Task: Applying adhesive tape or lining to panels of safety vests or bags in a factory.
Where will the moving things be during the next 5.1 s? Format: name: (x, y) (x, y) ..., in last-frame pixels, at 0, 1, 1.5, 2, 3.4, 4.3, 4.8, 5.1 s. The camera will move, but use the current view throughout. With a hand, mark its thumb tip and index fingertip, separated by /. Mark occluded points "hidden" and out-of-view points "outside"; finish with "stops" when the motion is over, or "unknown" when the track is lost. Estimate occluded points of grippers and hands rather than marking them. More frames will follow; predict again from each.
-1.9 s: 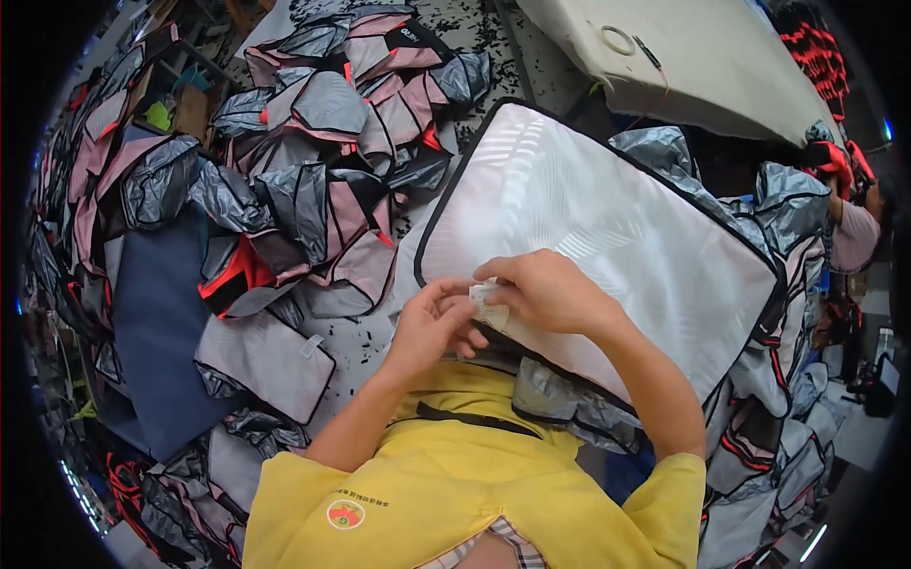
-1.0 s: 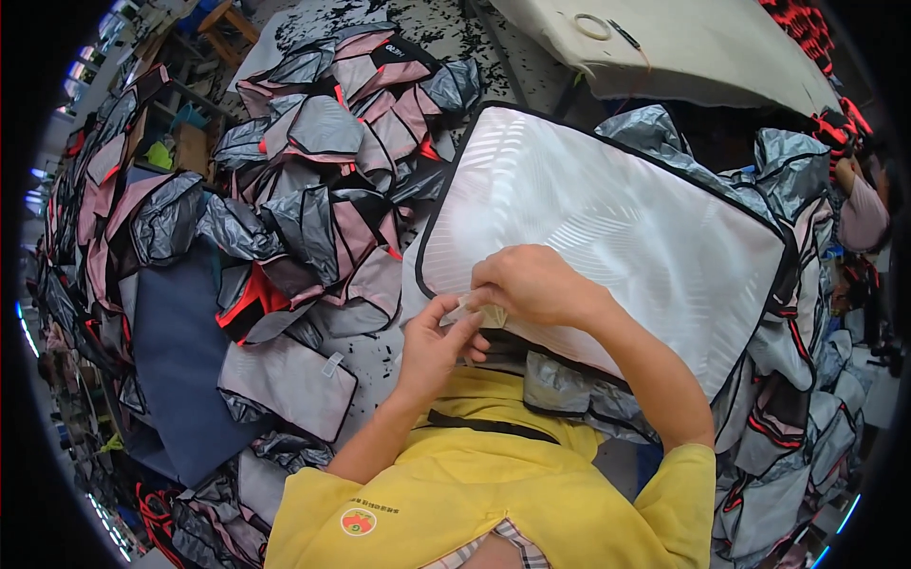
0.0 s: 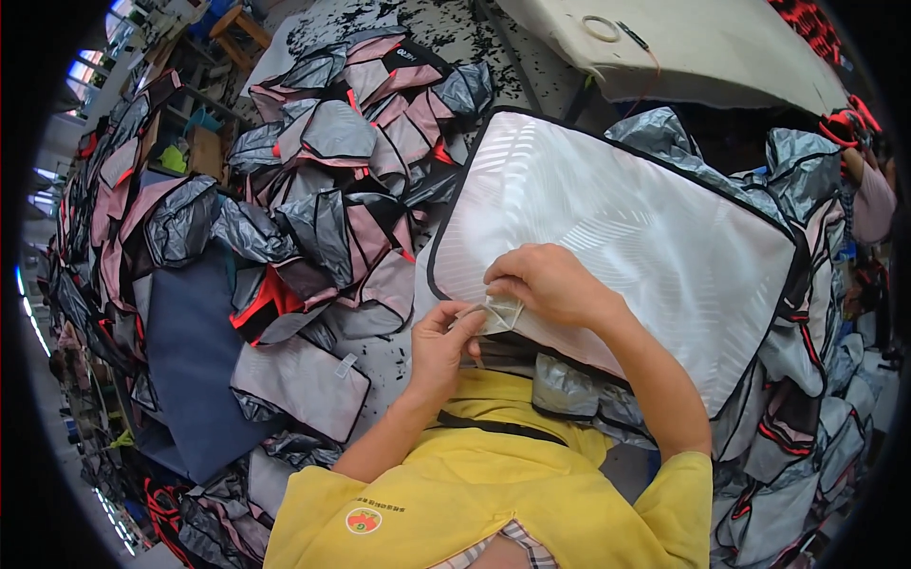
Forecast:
left hand: (476, 313)/(478, 312) (473, 317)/(475, 299) (467, 318)/(467, 296) (466, 316)/(467, 296) (469, 315)/(471, 300) (452, 305)/(452, 294) (465, 146)/(459, 145) (477, 150)/(462, 161)
right hand: (497, 289)/(497, 282) (502, 287)/(500, 281) (494, 288)/(500, 284) (489, 290)/(497, 280) (494, 274)/(502, 271) outside (761, 257)/(784, 272) (758, 280)/(769, 274)

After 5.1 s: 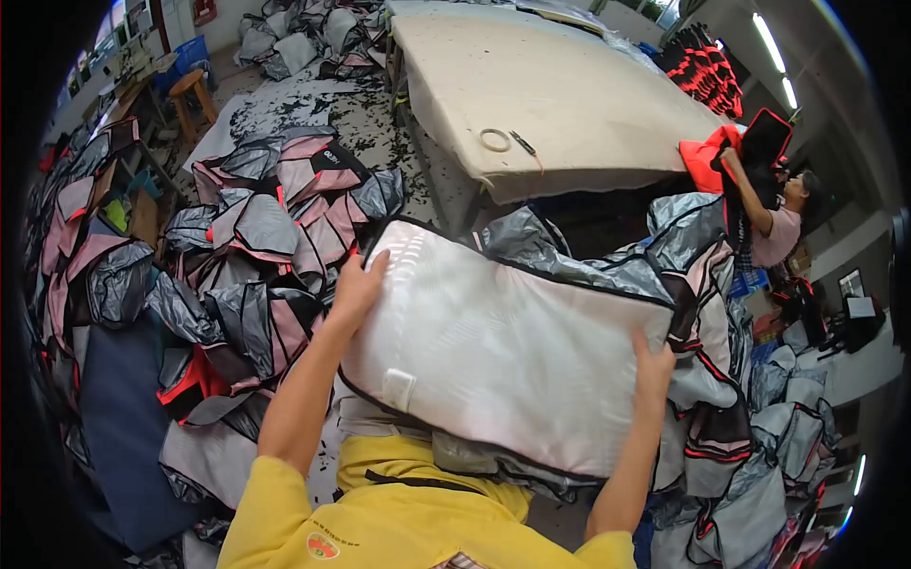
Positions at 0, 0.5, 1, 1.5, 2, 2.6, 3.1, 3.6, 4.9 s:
pink and silver fabric bag shell with black trim: (505, 349) (559, 225) (519, 353) (545, 350) (539, 341) (530, 355) (494, 393) (503, 391) (532, 395)
left hand: (388, 253)/(376, 262) (212, 233)/(246, 200) (317, 296)/(331, 295) (502, 396)/(520, 365) (504, 302)/(492, 325) (452, 359)/(457, 355) (401, 457)/(422, 448) (465, 415)/(467, 402) (398, 435)/(402, 423)
right hand: (641, 332)/(653, 325) (681, 378)/(697, 366) (570, 452)/(580, 441) (592, 446)/(609, 431) (661, 403)/(655, 412) (655, 445)/(652, 436) (562, 448)/(579, 417) (564, 467)/(579, 445) (598, 464)/(626, 446)

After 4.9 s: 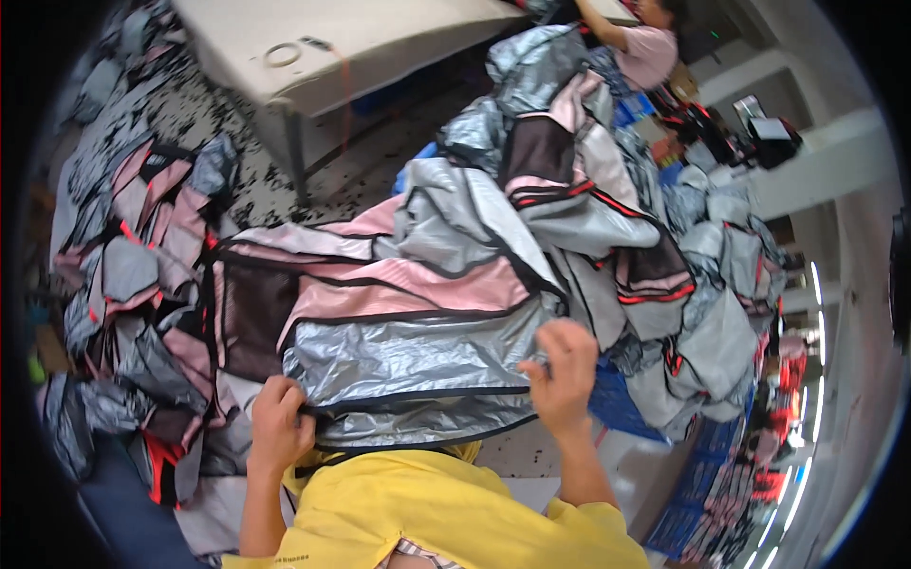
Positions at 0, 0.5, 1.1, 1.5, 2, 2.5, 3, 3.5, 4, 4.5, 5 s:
pink and silver fabric bag shell with black trim: (406, 313) (366, 318) (366, 307) (396, 296) (374, 304) (357, 304) (364, 302) (305, 320) (308, 318) (306, 326) (313, 327)
left hand: (305, 415)/(299, 403) (343, 421)/(334, 414) (351, 411)/(344, 403) (294, 338)/(290, 334) (233, 238)/(240, 237) (230, 250)/(243, 246) (247, 265)/(243, 256) (266, 299)/(262, 295) (267, 330)/(275, 330) (279, 352)/(276, 345) (283, 349)/(281, 355)
right hand: (517, 362)/(541, 333) (559, 243)/(569, 251) (564, 243)/(576, 255) (560, 253)/(571, 262) (553, 262)/(562, 266) (556, 258)/(568, 268) (556, 262)/(568, 268) (311, 315)/(302, 255) (297, 323)/(303, 323) (295, 326)/(311, 332) (295, 330)/(307, 334)

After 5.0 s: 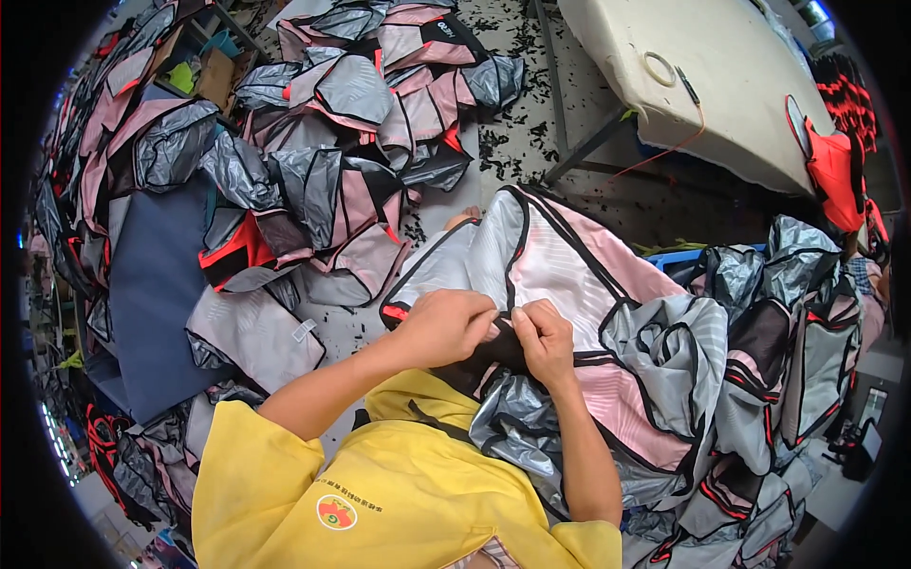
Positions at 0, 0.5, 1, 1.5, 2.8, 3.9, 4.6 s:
pink and silver fabric bag shell with black trim: (555, 344) (555, 343) (555, 344) (555, 344) (553, 312) (586, 344) (586, 344)
thin roll of adhesive tape: (659, 68) (659, 68) (659, 68) (659, 68) (659, 68) (565, 284) (563, 304)
left hand: (495, 322)/(483, 321) (489, 315)/(492, 327) (487, 319)/(492, 329) (484, 320)/(491, 329) (497, 310)/(492, 318) (496, 272)/(504, 253) (520, 321)/(535, 304)

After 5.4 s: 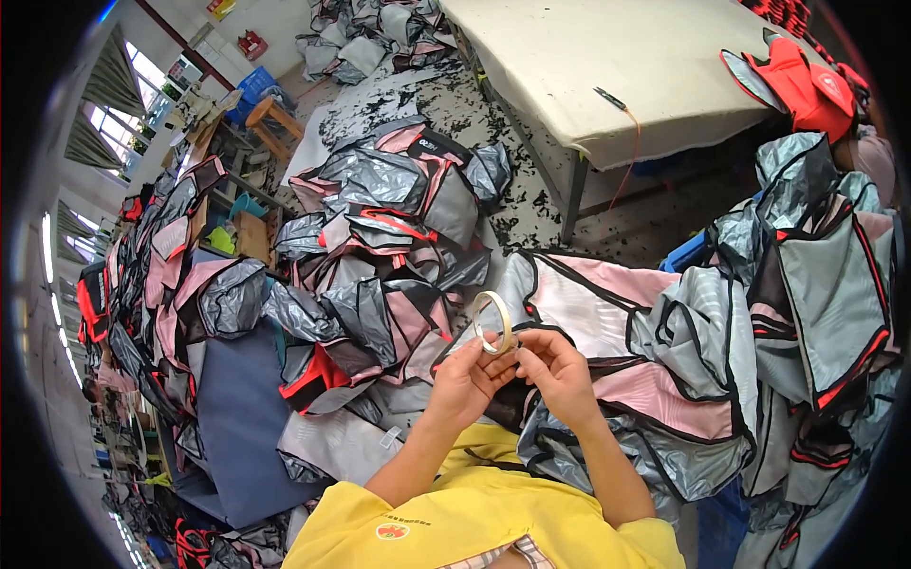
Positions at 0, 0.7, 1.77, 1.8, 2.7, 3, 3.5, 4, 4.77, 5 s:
thin roll of adhesive tape: (492, 321) (511, 330) (508, 326) (508, 327) (521, 346) (514, 349) (508, 352) (504, 362) stops
left hand: (473, 339)/(495, 336) (469, 335)/(494, 338) (489, 338)/(501, 327) (490, 338)/(500, 327) (502, 360)/(506, 347) (496, 353)/(500, 339) (500, 356)/(497, 331) (499, 354)/(503, 345) (507, 372)/(520, 384) (505, 364)/(513, 374)
right hand: (524, 354)/(520, 338) (538, 345)/(540, 321) (532, 357)/(527, 342) (532, 357)/(527, 343) (551, 347)/(545, 330) (543, 359)/(536, 341) (518, 379)/(519, 359) (509, 393)/(508, 375) (507, 388)/(499, 374) (511, 393)/(500, 379)

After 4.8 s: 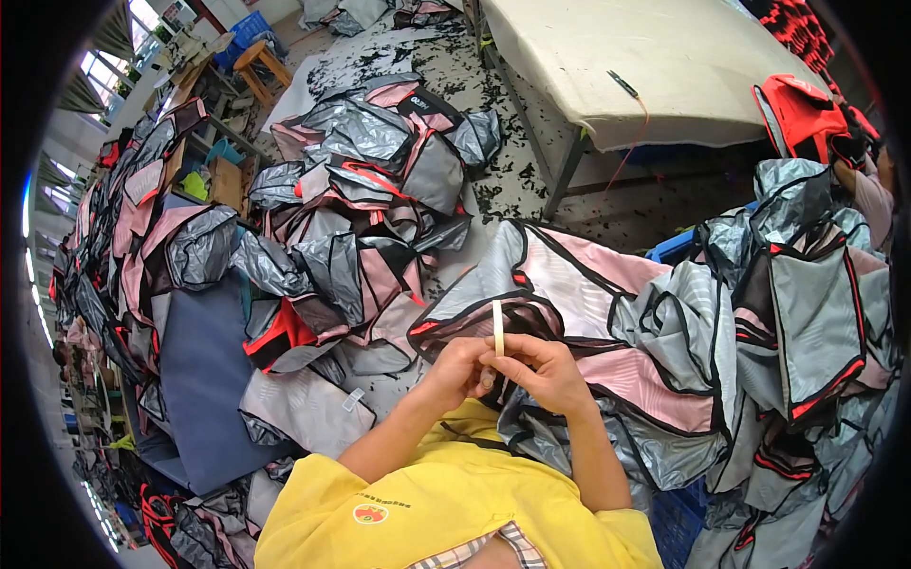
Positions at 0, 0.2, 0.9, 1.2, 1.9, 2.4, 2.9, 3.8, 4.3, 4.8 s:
thin roll of adhesive tape: (498, 330) (492, 330) (464, 380) (471, 378) (459, 383) (461, 368) (466, 374) (468, 372) (473, 371) (469, 356)
left hand: (492, 344)/(504, 358) (490, 335)/(497, 347) (459, 405)/(451, 393) (462, 396)/(458, 383) (446, 376)/(455, 365) (451, 357)/(462, 351) (455, 365)/(458, 353) (454, 364)/(461, 348) (465, 368)/(467, 354) (459, 349)/(461, 338)
right hand: (496, 362)/(487, 346) (498, 366)/(487, 351) (465, 422)/(462, 408) (467, 416)/(461, 398) (478, 397)/(462, 383) (483, 381)/(472, 371) (482, 386)/(469, 371) (480, 390)/(466, 387) (485, 380)/(475, 387) (484, 383)/(474, 376)

